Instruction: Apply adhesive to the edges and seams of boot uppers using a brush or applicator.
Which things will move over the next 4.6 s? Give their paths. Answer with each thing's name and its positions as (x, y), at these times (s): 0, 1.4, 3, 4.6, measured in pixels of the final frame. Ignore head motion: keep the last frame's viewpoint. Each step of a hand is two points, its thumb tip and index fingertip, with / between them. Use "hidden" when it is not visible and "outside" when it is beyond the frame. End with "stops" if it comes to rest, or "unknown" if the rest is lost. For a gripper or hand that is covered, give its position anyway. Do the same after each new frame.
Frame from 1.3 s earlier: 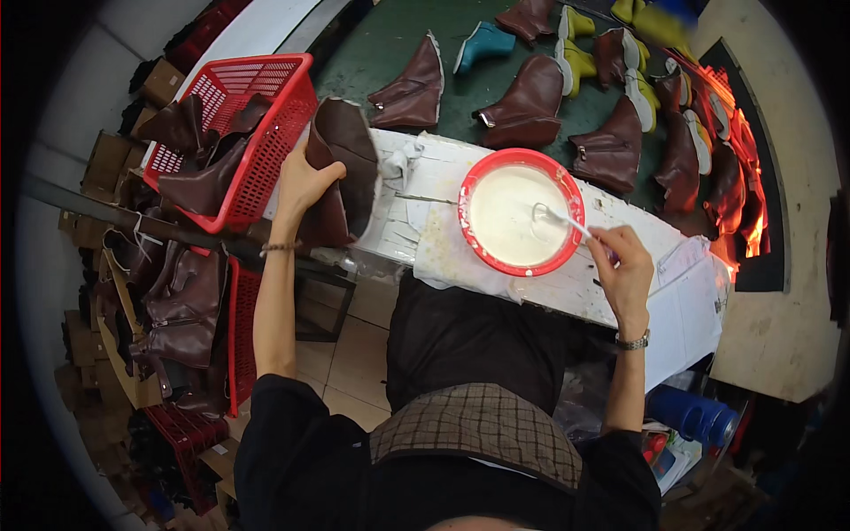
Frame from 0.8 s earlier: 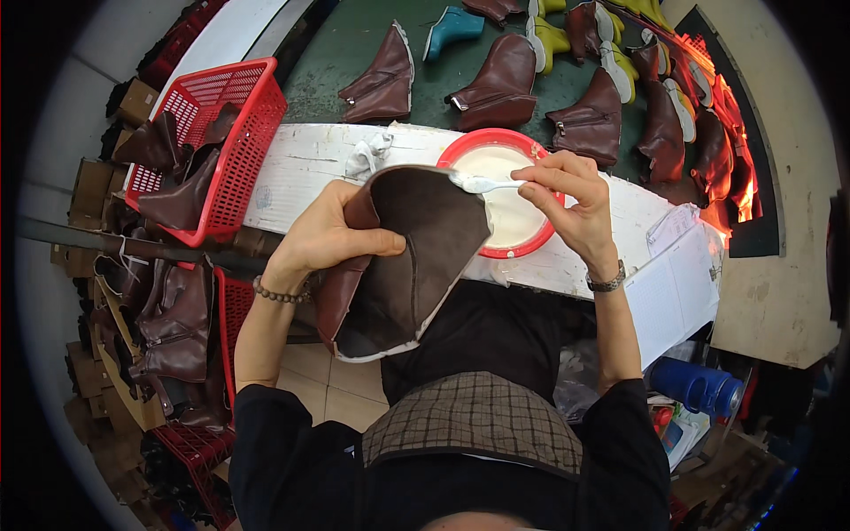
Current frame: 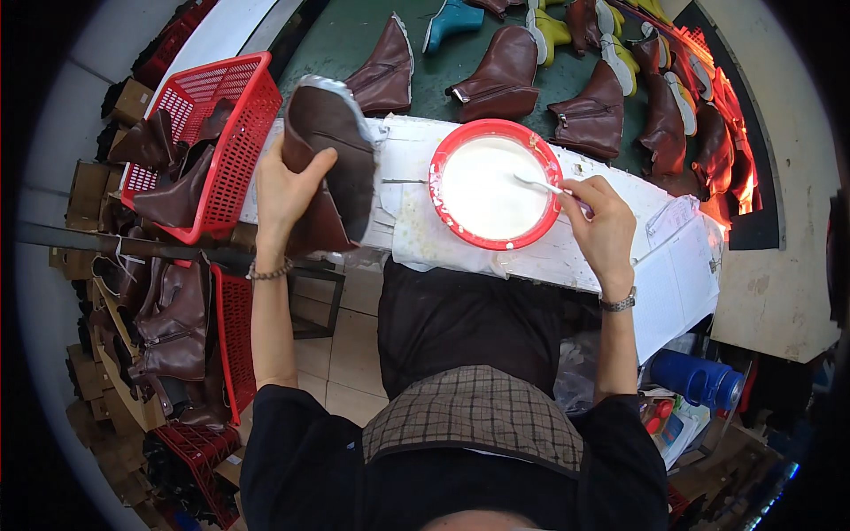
white glue brush: (547, 189) (516, 170) (501, 182) (545, 199)
brown leather boot upper: (327, 166) (431, 146) (426, 247) (418, 215)
left hand: (331, 151)/(314, 138) (402, 228)/(393, 147) (308, 226)/(365, 194) (333, 206)/(366, 182)
right hand: (562, 199)/(563, 188) (543, 184)/(547, 166) (534, 190)/(531, 174) (553, 207)/(551, 194)

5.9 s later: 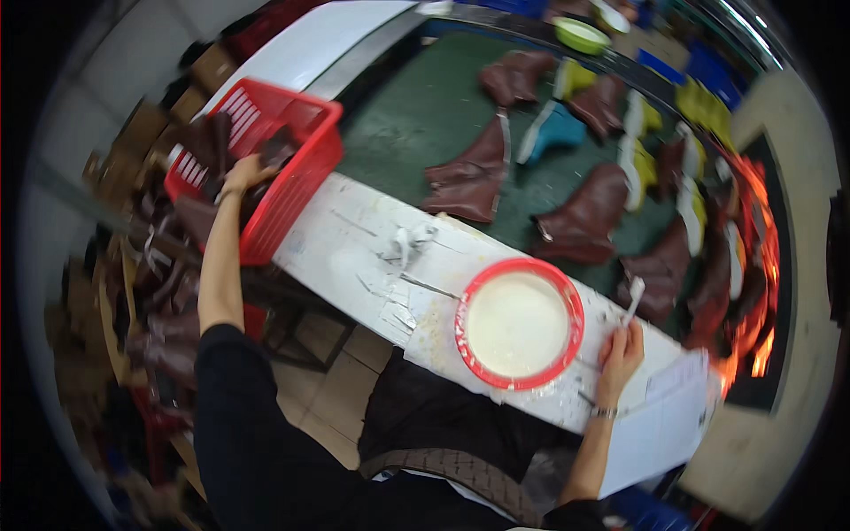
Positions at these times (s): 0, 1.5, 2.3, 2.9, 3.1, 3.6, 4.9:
white glue brush: (632, 300) (562, 339) (512, 345) (552, 341) (560, 344) (576, 333) (517, 351)
brown leather boot upper: (271, 154) (344, 256) (405, 342) (377, 249) (384, 268) (385, 281) (456, 263)
left hand: (275, 173)/(261, 158) (351, 249)/(319, 191) (421, 331)/(428, 303) (389, 245)/(358, 193) (384, 345)/(353, 244) (351, 338)/(352, 283) (437, 345)/(408, 291)
right hand: (620, 327)/(619, 318) (579, 355)/(583, 348) (529, 359)/(534, 348) (569, 351)/(573, 343) (575, 357)/(581, 351) (588, 352)/(590, 345) (542, 363)/(551, 353)

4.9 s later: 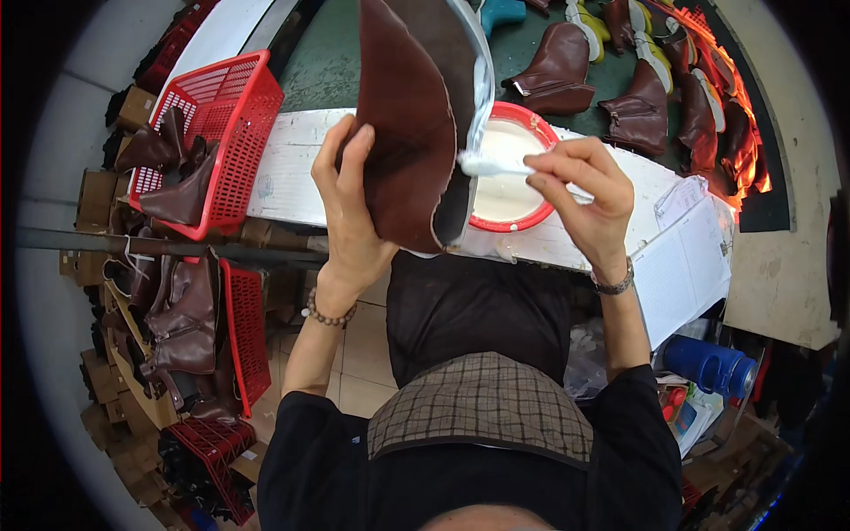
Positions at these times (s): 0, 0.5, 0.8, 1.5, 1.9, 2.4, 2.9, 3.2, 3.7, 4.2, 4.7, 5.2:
white glue brush: (502, 167) (483, 213) (545, 165) (530, 193) (512, 174) (465, 161) (603, 137) (605, 143) (607, 139) (603, 135) (599, 134) (601, 126)
brown leather boot upper: (418, 122) (411, 110) (365, 138) (393, 197) (453, 244) (476, 260) (338, 68) (363, 17) (351, 41) (358, 65) stops
brown leather boot upper: hidden hidden hidden hidden hidden hidden (189, 145) (189, 145) (189, 145) (187, 166) (149, 154) (281, 134)
left hand: (423, 197)/(369, 125) (416, 155)/(369, 103) (333, 213)/(340, 183) (323, 248)/(338, 215) (365, 269)/(397, 245) (395, 282)/(434, 256) (338, 96)/(339, 98) (377, 29)/(371, 28) (345, 69)/(345, 49) (196, 154)/(187, 170) (160, 134)/(168, 126) (233, 190)/(229, 177)
right hand: (533, 176)/(536, 157) (520, 223)/(515, 207) (564, 172)/(568, 168) (553, 200)/(552, 184) (546, 181)/(543, 165) (507, 162)/(499, 149) (604, 160)/(596, 155) (606, 165)/(598, 160) (606, 159)/(598, 154) (604, 156)/(598, 150) stops

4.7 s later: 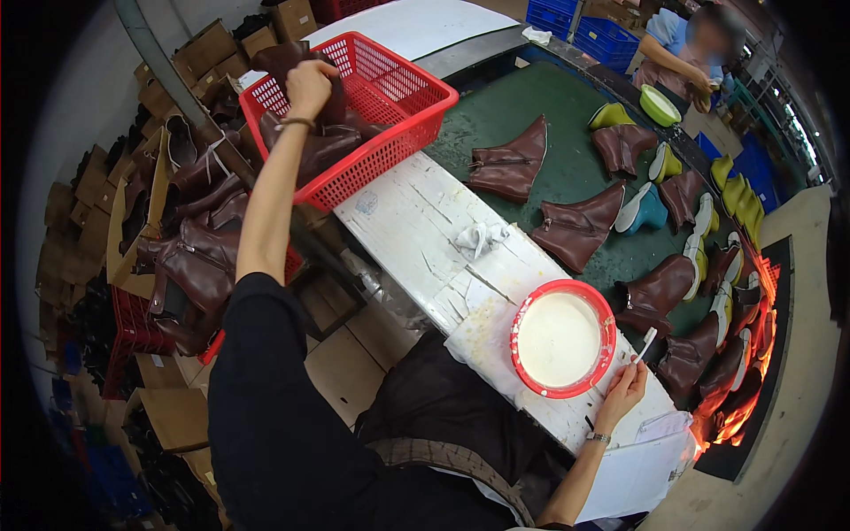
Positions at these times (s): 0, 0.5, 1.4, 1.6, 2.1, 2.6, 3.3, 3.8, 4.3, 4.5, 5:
white glue brush: (643, 348) (650, 345) (601, 362) (564, 354) (563, 356) (511, 350) (592, 360) (627, 327) (566, 380) (552, 374) (596, 353)
brown leather boot upper: (303, 82) (429, 183) (463, 307) (470, 371) (521, 349) (564, 302) (560, 298) (581, 333) (600, 299) (605, 311) (480, 312)
left hand: (321, 72)/(333, 71) (349, 184)/(353, 169) (456, 283)/(465, 263) (463, 356)/(470, 335) (508, 306)/(510, 288) (565, 266)/(552, 206) (490, 334)/(508, 245) (486, 363)/(518, 285) (526, 308)/(515, 237) (519, 294)/(533, 256) (405, 319)/(433, 291)
right hand: (633, 365)/(631, 358) (638, 366)/(636, 356) (607, 380)/(611, 373) (586, 362)/(591, 355) (570, 370)/(579, 363) (501, 355)/(520, 339) (602, 377)/(606, 369) (637, 351)/(646, 341) (579, 399)/(587, 391) (566, 399)/(569, 388) (609, 372)/(617, 361)

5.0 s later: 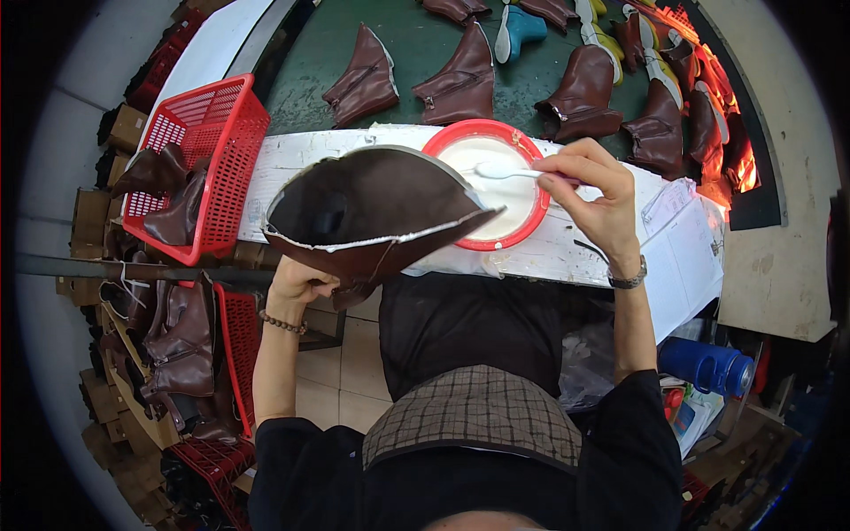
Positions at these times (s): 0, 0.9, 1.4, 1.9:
white glue brush: (513, 173) (477, 194) (522, 185) (586, 149)
brown leather boot upper: (372, 219) (462, 280) (432, 256) (371, 43)
left hand: (332, 276)/(337, 234) (387, 311)/(415, 295) (379, 314)/(380, 292) (350, 67)/(356, 61)
right hand: (544, 182)/(541, 165) (511, 191)/(509, 178) (534, 191)/(532, 176) (589, 174)/(584, 166)

